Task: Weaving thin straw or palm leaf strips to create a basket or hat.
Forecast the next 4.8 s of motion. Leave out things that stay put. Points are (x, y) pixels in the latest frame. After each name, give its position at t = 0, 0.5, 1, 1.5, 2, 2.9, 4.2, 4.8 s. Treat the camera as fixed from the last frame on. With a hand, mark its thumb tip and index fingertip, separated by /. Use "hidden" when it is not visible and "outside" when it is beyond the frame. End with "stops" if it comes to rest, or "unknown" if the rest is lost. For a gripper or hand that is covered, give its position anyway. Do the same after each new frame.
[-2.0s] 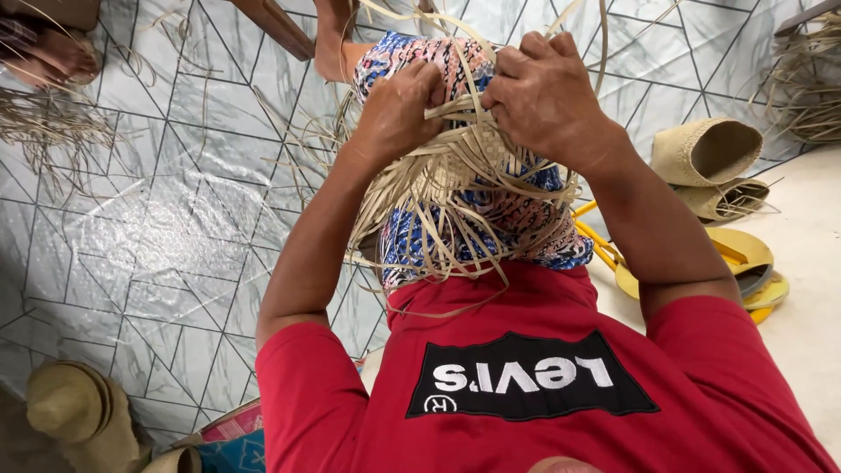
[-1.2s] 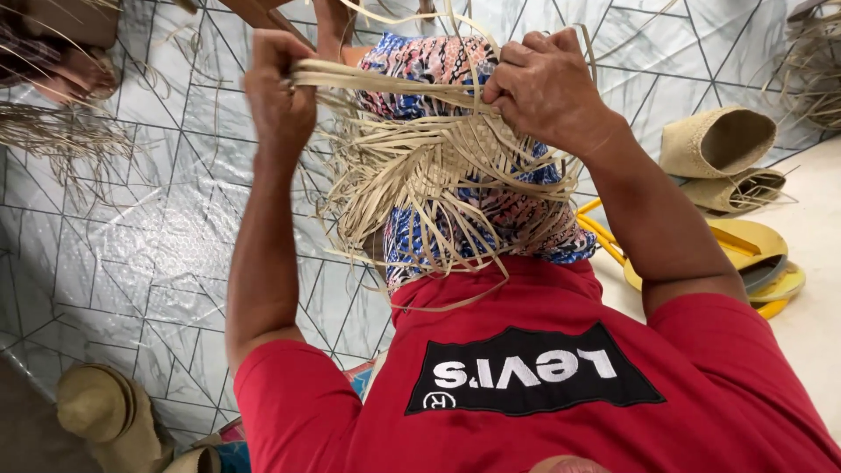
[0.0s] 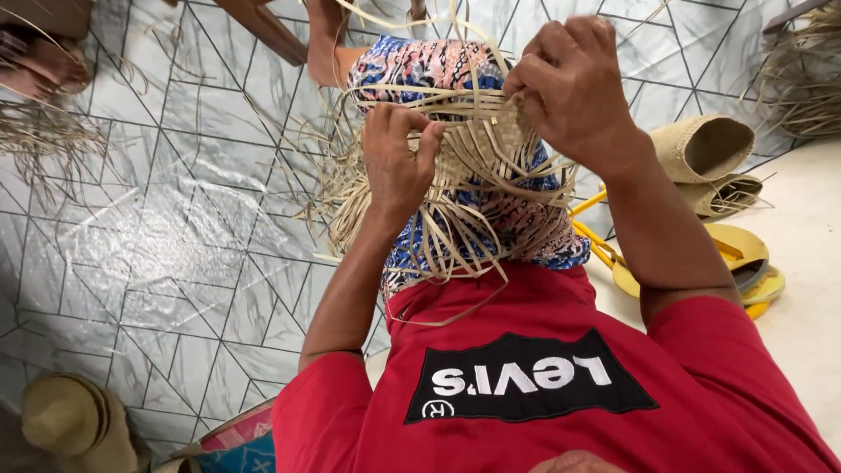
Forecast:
partly woven straw piece with loose strips: (463, 150) (470, 144) (474, 152) (483, 149) (480, 155) (466, 157) (444, 152) (450, 155)
left hand: (438, 120)/(425, 129) (455, 116)/(449, 114) (471, 150)/(469, 148) (473, 142)/(473, 139) (479, 136)/(466, 129) (452, 125)/(451, 116) (361, 78)/(363, 83) (464, 112)/(450, 77)
right hand: (525, 76)/(514, 88) (527, 131)/(542, 92) (534, 131)/(543, 99) (528, 108)/(526, 76) (508, 118)/(503, 105) (500, 121)/(489, 117) (497, 95)/(489, 93) (494, 99)/(499, 91)

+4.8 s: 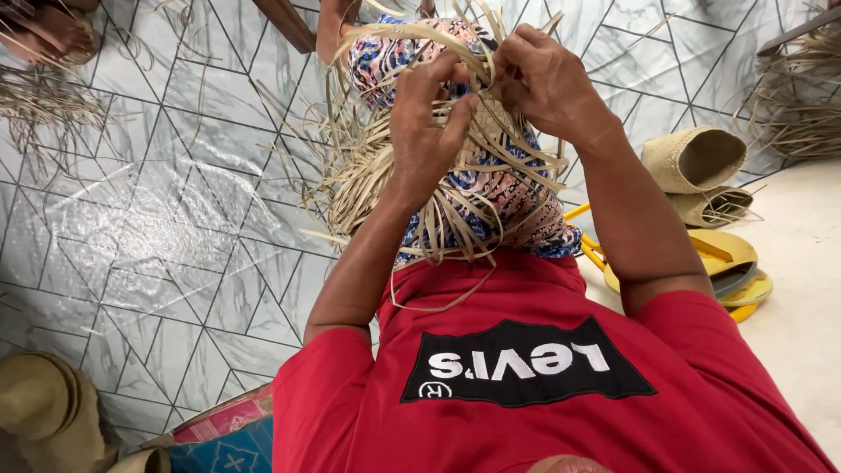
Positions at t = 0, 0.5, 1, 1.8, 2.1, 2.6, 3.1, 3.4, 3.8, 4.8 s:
left hand: (469, 95)/(459, 57) (482, 93)/(467, 93) (476, 87)/(472, 89) (482, 102)/(467, 103) (480, 107)/(467, 93) (459, 100)/(460, 104) (452, 98)/(436, 112) (488, 105)/(466, 98) (479, 102)/(473, 101) (470, 85)/(463, 84)
right hand: (499, 86)/(504, 76) (497, 73)/(506, 71) (491, 84)/(489, 73) (489, 89)/(485, 85) (496, 99)/(485, 98) (491, 63)/(481, 69) (476, 89)/(483, 87) (476, 79)/(481, 85) (474, 77)/(475, 87) (472, 93)/(480, 91)

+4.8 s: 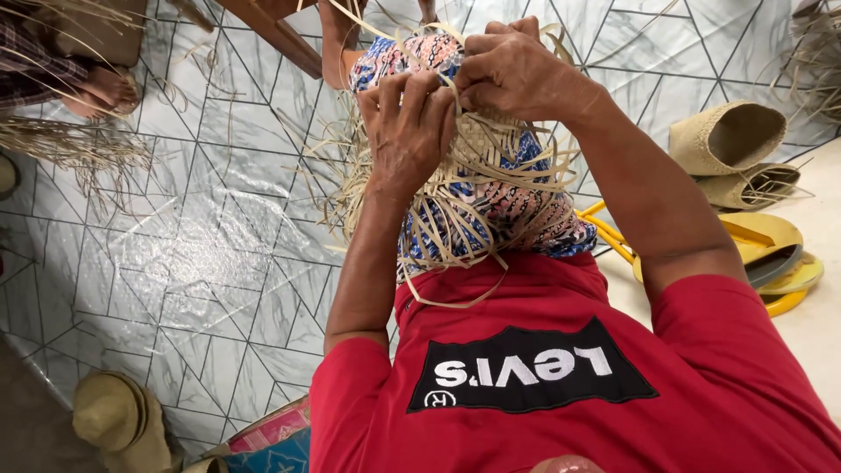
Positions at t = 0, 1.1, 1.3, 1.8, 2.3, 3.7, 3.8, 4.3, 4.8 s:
partly woven straw piece with loose strips: (459, 145) (469, 149) (476, 149) (473, 141) (471, 145) (460, 149) (459, 149) (463, 148) (452, 146)
left hand: (456, 95)/(449, 95) (486, 107)/(480, 110) (491, 107)/(484, 109) (482, 119)/(475, 122) (462, 118)/(474, 104) (457, 113)/(455, 115) (456, 111)/(454, 114) (463, 110)/(456, 118) (467, 114)/(467, 110)
right hand: (463, 101)/(470, 98) (455, 52)/(451, 37) (393, 31)/(349, 46) (279, 136)/(270, 140) (498, 110)/(504, 101) (476, 105)/(486, 114) (472, 119)/(482, 128) (488, 107)/(493, 112) (476, 80)/(476, 74)

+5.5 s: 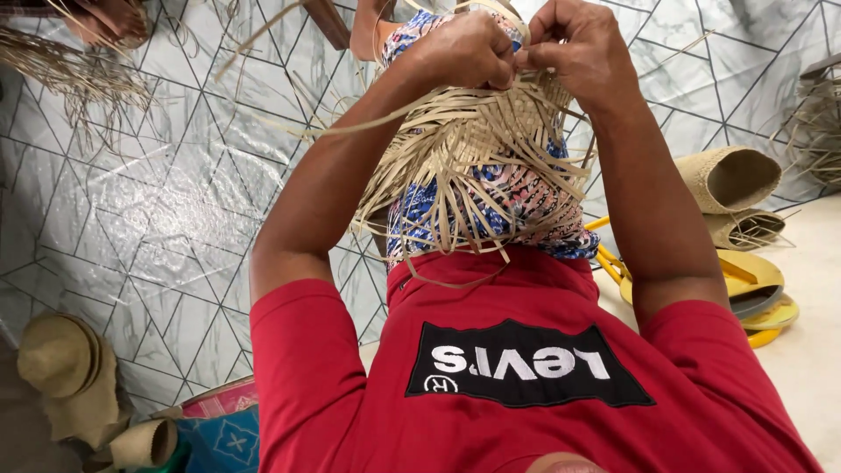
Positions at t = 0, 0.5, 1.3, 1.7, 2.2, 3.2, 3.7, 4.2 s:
partly woven straw piece with loose strips: (476, 122) (486, 122) (499, 120) (501, 124) (508, 128) (504, 131) (512, 131) (495, 131)
left hand: (503, 84)/(499, 83) (494, 84)/(487, 90) (503, 83)/(496, 83) (500, 99)/(499, 97) (502, 97)/(497, 102) (507, 97)/(497, 104) (517, 100)/(507, 106) (431, 67)/(427, 74)
right hand: (526, 62)/(528, 45) (523, 46)/(521, 38) (517, 121)/(522, 112) (542, 87)/(557, 93) (532, 75)/(530, 86) (601, 94)/(617, 52) (817, 146)/(821, 123) (506, 149)/(506, 128)

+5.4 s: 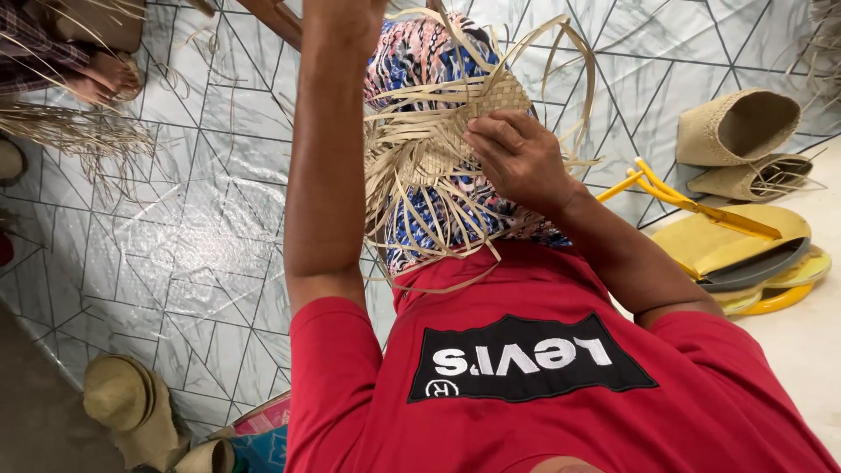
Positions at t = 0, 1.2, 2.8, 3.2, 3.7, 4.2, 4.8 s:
partly woven straw piece with loose strips: (455, 134) (461, 128) (455, 137) (456, 135) (465, 137) (470, 130) (477, 129)
left hand: outside/(424, 17) (443, 94)/(440, 74) (102, 194)/outside (453, 90)/(445, 71) (460, 112)/(443, 114) (468, 95)/(464, 96) (471, 94)/(471, 102)
right hand: (472, 144)/(463, 133) (473, 83)/(487, 92) (466, 101)/(477, 104) (473, 107)/(484, 96) (518, 114)/(524, 96) (530, 86)/(538, 69) (543, 69)/(549, 60)

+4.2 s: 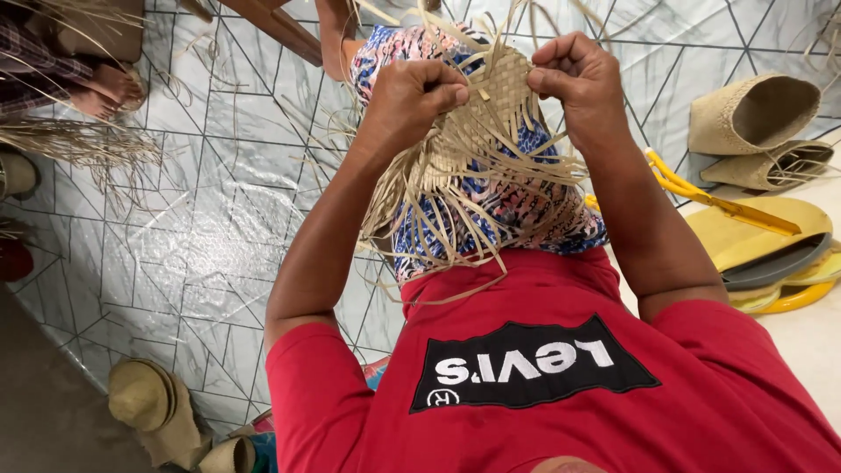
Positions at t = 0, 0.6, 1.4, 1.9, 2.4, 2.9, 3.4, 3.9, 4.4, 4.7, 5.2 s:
left hand: (467, 92)/(463, 93) (470, 91)/(470, 98) (454, 88)/(455, 71) (463, 94)/(461, 65) (462, 92)/(464, 63) (464, 98)/(465, 61) (466, 94)/(463, 89) (475, 95)/(471, 95) (472, 82)/(469, 81) (471, 79)/(465, 89) (455, 86)/(451, 94)
right hand: (531, 79)/(539, 61) (542, 62)/(548, 53) (483, 69)/(507, 51) (488, 82)/(501, 82) (494, 91)/(501, 90) (486, 88)/(492, 90) (484, 145)/(481, 121) (482, 72)/(477, 55) (454, 56)/(478, 54) (481, 69)/(484, 78) (478, 111)/(484, 73)

